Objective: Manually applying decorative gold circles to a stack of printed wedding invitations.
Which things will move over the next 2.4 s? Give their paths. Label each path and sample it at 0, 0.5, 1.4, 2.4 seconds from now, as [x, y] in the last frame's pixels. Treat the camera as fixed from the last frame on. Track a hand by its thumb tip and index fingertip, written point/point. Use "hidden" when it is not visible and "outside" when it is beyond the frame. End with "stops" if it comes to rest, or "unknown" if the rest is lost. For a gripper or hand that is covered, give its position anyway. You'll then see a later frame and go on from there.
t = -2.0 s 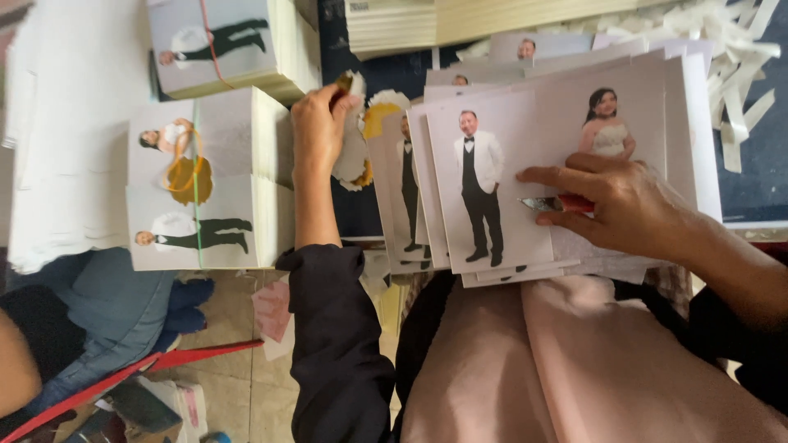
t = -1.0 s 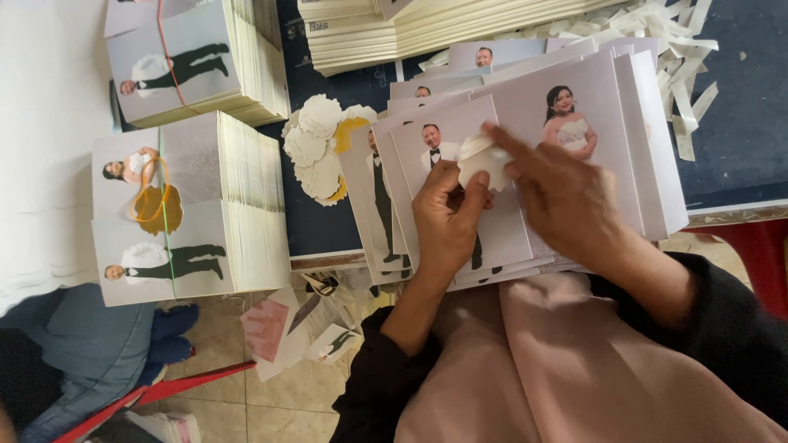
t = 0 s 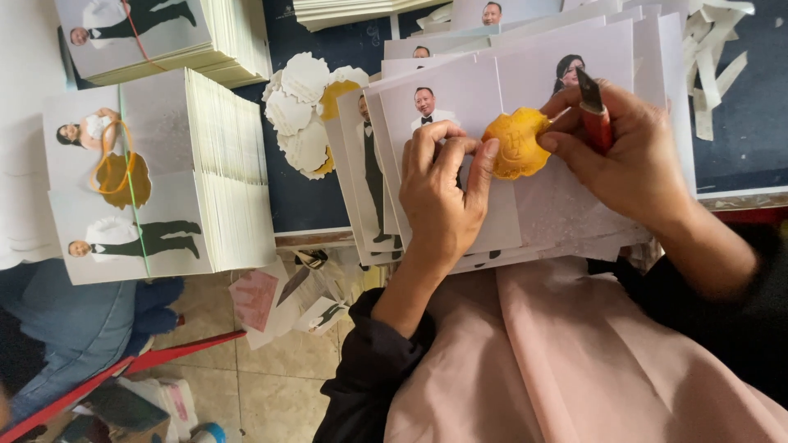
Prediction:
red craft knife: [595, 113] [565, 139] [533, 159] [562, 146]
left hand: [488, 144]/[478, 149] [490, 141]/[474, 156] [505, 183]/[481, 144] [503, 182]/[517, 156]
right hand: [544, 136]/[552, 113] [540, 148]/[542, 128] [537, 160]/[525, 126] [564, 152]/[561, 120]

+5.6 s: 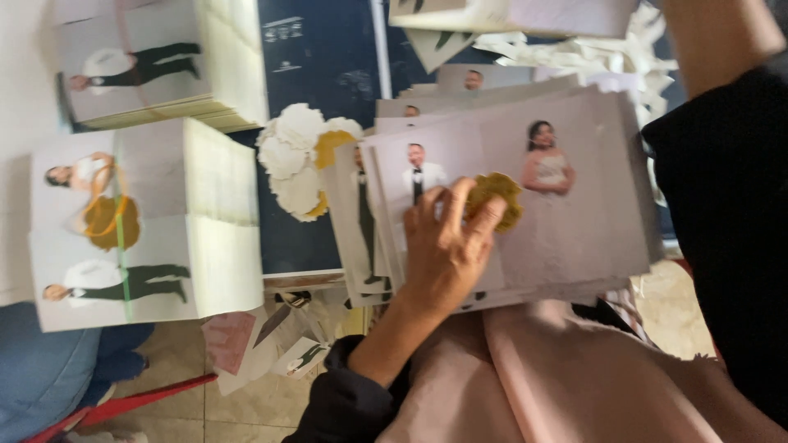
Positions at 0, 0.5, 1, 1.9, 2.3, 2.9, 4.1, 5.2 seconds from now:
red craft knife: hidden hidden [698, 92] [491, 221] [511, 187] [507, 204] [599, 169] [537, 180]
gold scalloped seal: hidden hidden hidden [300, 129] [455, 176] [443, 173] [527, 188] [509, 196]
folded wedding invitation: hidden hidden [565, 145] [508, 196] stops
folded wedding invitation: hidden hidden [420, 74] [420, 74] [420, 74] [420, 74] [420, 74] [422, 47]
left hand: [481, 225]/[497, 207] [481, 224]/[489, 208] [419, 193]/[437, 170] [284, 131]/[282, 101] [444, 193]/[451, 172] [431, 200]/[442, 167] [487, 198]/[481, 191] [396, 58]/[362, 35]

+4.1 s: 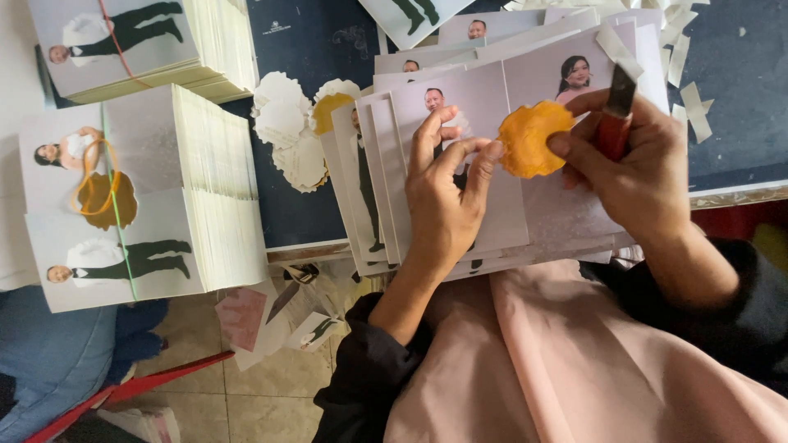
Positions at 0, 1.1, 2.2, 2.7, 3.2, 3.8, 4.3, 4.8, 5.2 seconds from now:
red craft knife: [616, 113] [546, 133] [589, 162] [531, 148] [573, 113] hidden hidden [489, 161] [596, 105]
gold scalloped seal: [536, 139] [516, 152] hidden hidden hidden hidden hidden hidden hidden
gold scalloped seal: hidden hidden hidden [271, 110] [433, 123] [459, 135] [467, 135] [479, 128] [527, 127]
folded wedding invitation: [416, 17] outside [519, 155] [504, 157] [512, 153] stops
left hand: [493, 151]/[486, 146] [390, 6]/outside [394, 192]/[363, 156] [261, 118]/[256, 112] [443, 147]/[440, 109] [469, 156]/[469, 120] [471, 156]/[477, 126] [493, 158]/[501, 131] [491, 150]/[477, 135]
right hand: [552, 139]/[569, 113] [536, 150]/[560, 113] [543, 169]/[569, 101] [503, 186]/[513, 118] [548, 137]/[544, 82] [495, 150]/[468, 103] [515, 131]/[488, 91] [502, 158]/[488, 131] [549, 123]/[562, 105]

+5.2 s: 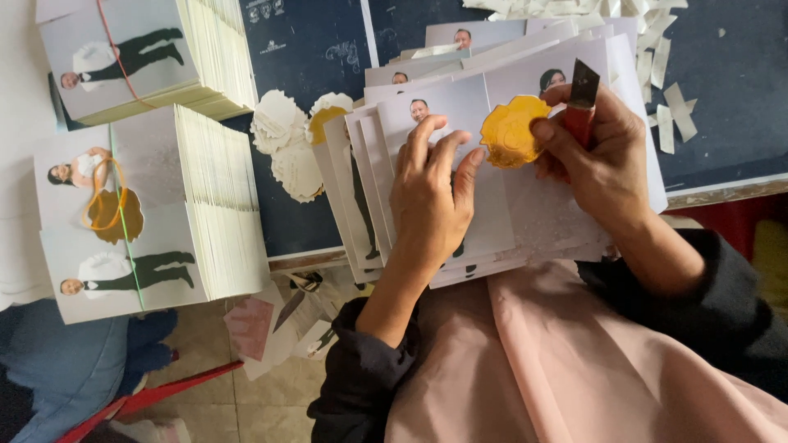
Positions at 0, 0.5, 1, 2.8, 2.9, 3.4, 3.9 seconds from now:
red craft knife: [579, 108] [563, 131] [552, 139] hidden hidden hidden hidden
gold scalloped seal: [515, 132] [501, 152] [501, 156] [512, 147] stops
left hand: [478, 155]/[465, 141] [487, 155]/[472, 171] [488, 158]/[469, 179] [499, 121]/[469, 140] [501, 122]/[470, 142] [517, 139]/[478, 161] [504, 146]/[460, 174]
right hand: [534, 127]/[546, 109] [524, 146]/[528, 122] [523, 146]/[525, 130] outside outside outside outside

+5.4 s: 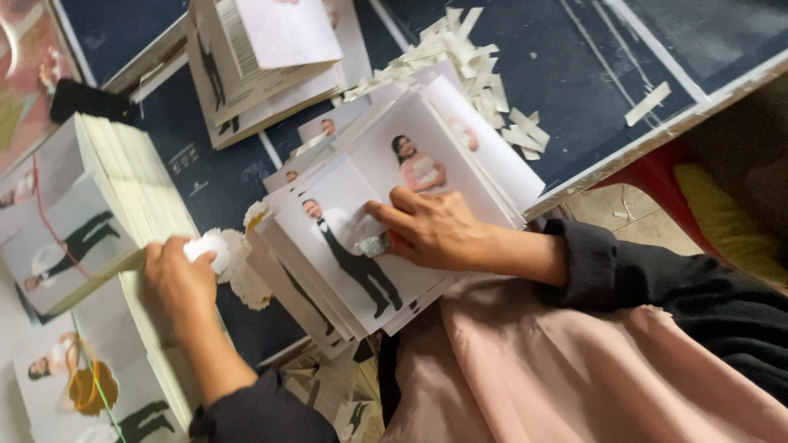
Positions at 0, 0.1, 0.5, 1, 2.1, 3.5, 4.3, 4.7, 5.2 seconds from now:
red craft knife: [377, 244] [384, 244] [401, 208] hidden [422, 177] hidden [456, 259] [415, 239] [414, 241]
gold scalloped seal: [206, 253] [185, 259] [327, 224] [328, 226] [385, 212] [379, 222] hidden hidden hidden
folded wedding invitation: [265, 52] [265, 52] [265, 52] [265, 52] hidden hidden [350, 215] [365, 221] [365, 221]
left hand: [213, 259]/[189, 245] [189, 262]/[172, 266] [326, 236]/[343, 227] [345, 243]/[357, 230] [363, 233]/[366, 244] [372, 232]/[360, 249] [373, 276]/[346, 242] [237, 280]/[216, 244] [184, 272]/[181, 268]
right hand: [385, 238]/[369, 207] [385, 238]/[367, 207] [388, 241]/[378, 164] [352, 234]/[313, 210] [395, 200]/[400, 178] unknown

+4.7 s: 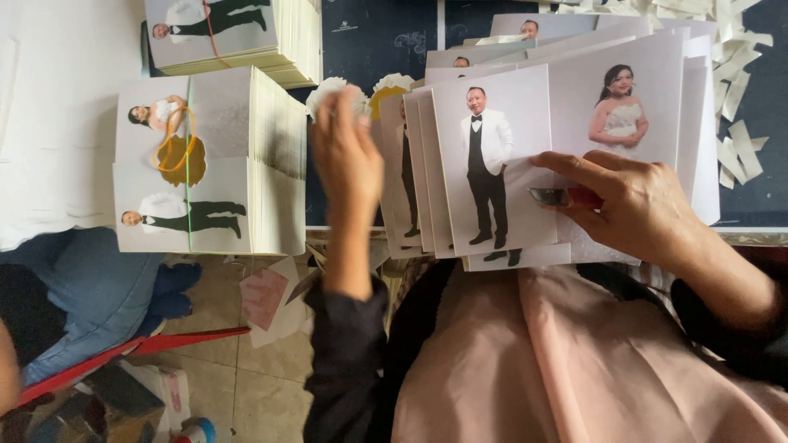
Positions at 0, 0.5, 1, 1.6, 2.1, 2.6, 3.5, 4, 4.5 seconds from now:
red craft knife: [569, 197] [567, 198] [588, 162] [604, 159] [619, 156] [611, 151] [547, 9] outside [647, 249]
gold scalloped seal: hidden [338, 101] [533, 125] [546, 132] [563, 116] [564, 144] [550, 153] [550, 153] hidden
folded wedding invitation: hidden outside outside outside outside hidden hidden outside [539, 160]
left hand: [357, 139]/[363, 91] [308, 103]/[309, 97] [527, 146]/[547, 142] [540, 160]/[554, 140] [556, 166]/[559, 125] [542, 146]/[525, 155] [522, 146]/[529, 149] [527, 149]/[530, 146] [503, 142]/[504, 134]
right hand: [566, 192]/[541, 157] [570, 198]/[543, 154] [582, 174]/[592, 109] outside [607, 141]/[609, 139] [575, 155]/[599, 125] unknown

